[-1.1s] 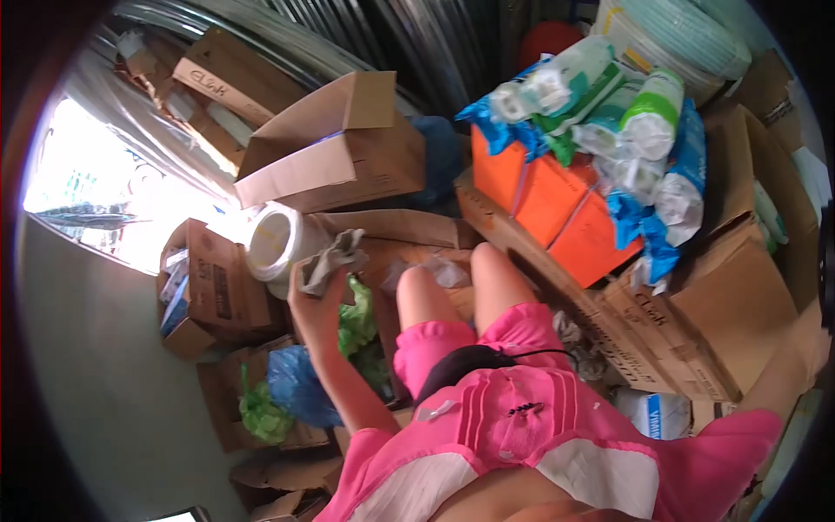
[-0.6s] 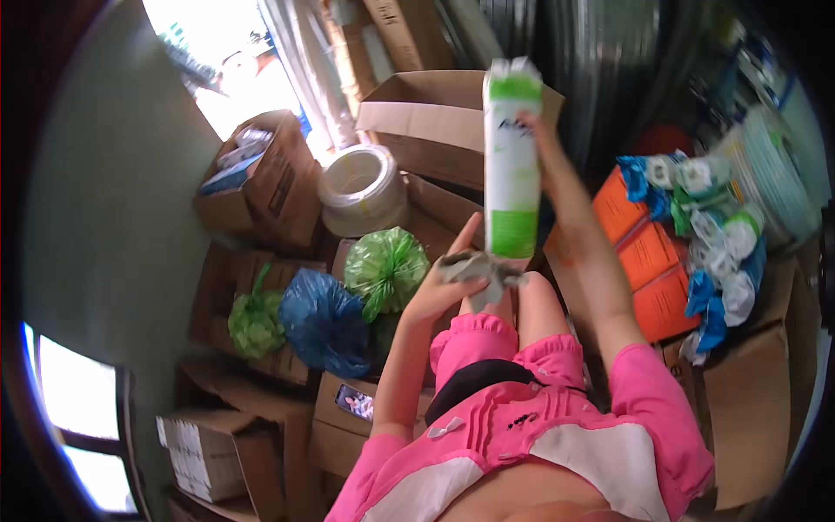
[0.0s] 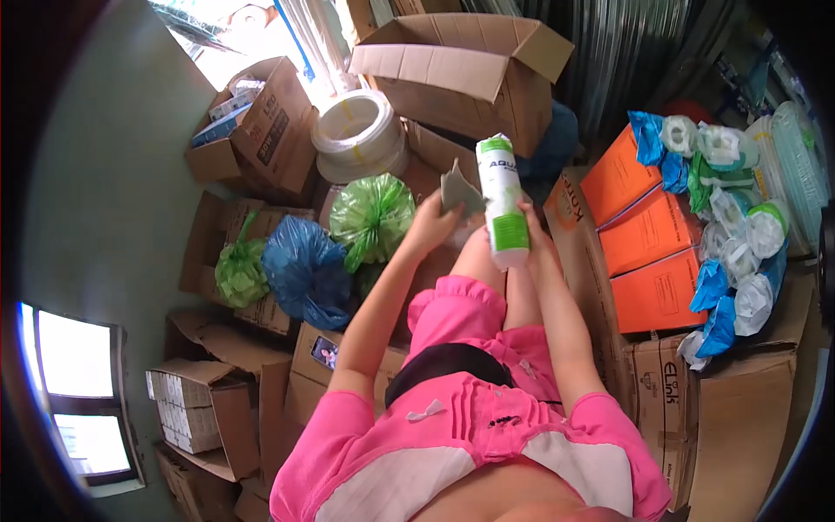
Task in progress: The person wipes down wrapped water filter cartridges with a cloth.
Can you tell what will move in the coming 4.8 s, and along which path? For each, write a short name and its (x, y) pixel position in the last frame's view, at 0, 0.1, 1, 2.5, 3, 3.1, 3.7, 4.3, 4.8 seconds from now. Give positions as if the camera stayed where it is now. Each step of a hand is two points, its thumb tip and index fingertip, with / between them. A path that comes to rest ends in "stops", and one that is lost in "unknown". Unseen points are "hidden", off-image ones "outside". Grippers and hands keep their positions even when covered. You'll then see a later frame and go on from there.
white and green wrapped filter cartridge: (502, 201) (507, 201) (500, 197) (517, 192) (510, 192) (505, 195) (512, 196) (517, 194) (513, 206)
gray cloth: (459, 192) (477, 181) (502, 155) (521, 156) (530, 188) (524, 183) (521, 180) (522, 175) (518, 168)
left hand: (463, 202)/(465, 191) (467, 198)/(474, 174) (505, 169)/(505, 158) (519, 172)/(525, 157) (523, 196)/(520, 188) (520, 188)/(515, 178) (517, 191)/(516, 179) (519, 197)/(524, 177) (512, 179)/(516, 161)
right hand: (521, 197)/(491, 205) (527, 201)/(495, 211) (523, 188)/(499, 200) (542, 189)/(514, 185) (538, 186)/(508, 183) (535, 186)/(505, 183) (542, 192)/(511, 189) (546, 196)/(514, 193) (535, 201)/(507, 202)

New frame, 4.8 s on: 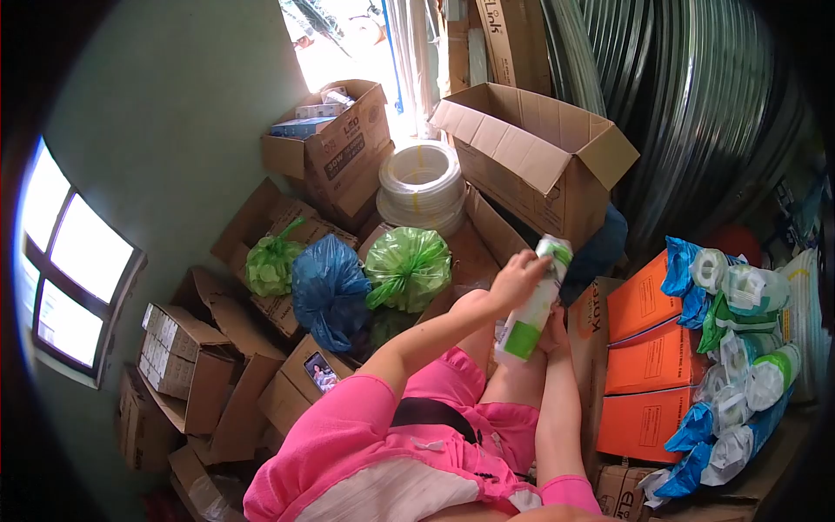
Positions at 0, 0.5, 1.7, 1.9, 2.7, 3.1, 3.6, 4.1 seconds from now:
gray cloth: (548, 266) (549, 286) (556, 300) (561, 317) (546, 292) (536, 264) (547, 286) (545, 295)
left hand: (539, 275)/(548, 259) (532, 296)/(549, 286) (540, 314)/(557, 300) (543, 328)/(561, 315) (538, 310)/(548, 300) (538, 283)/(543, 272) (537, 297)/(548, 290) (527, 305)/(543, 298)

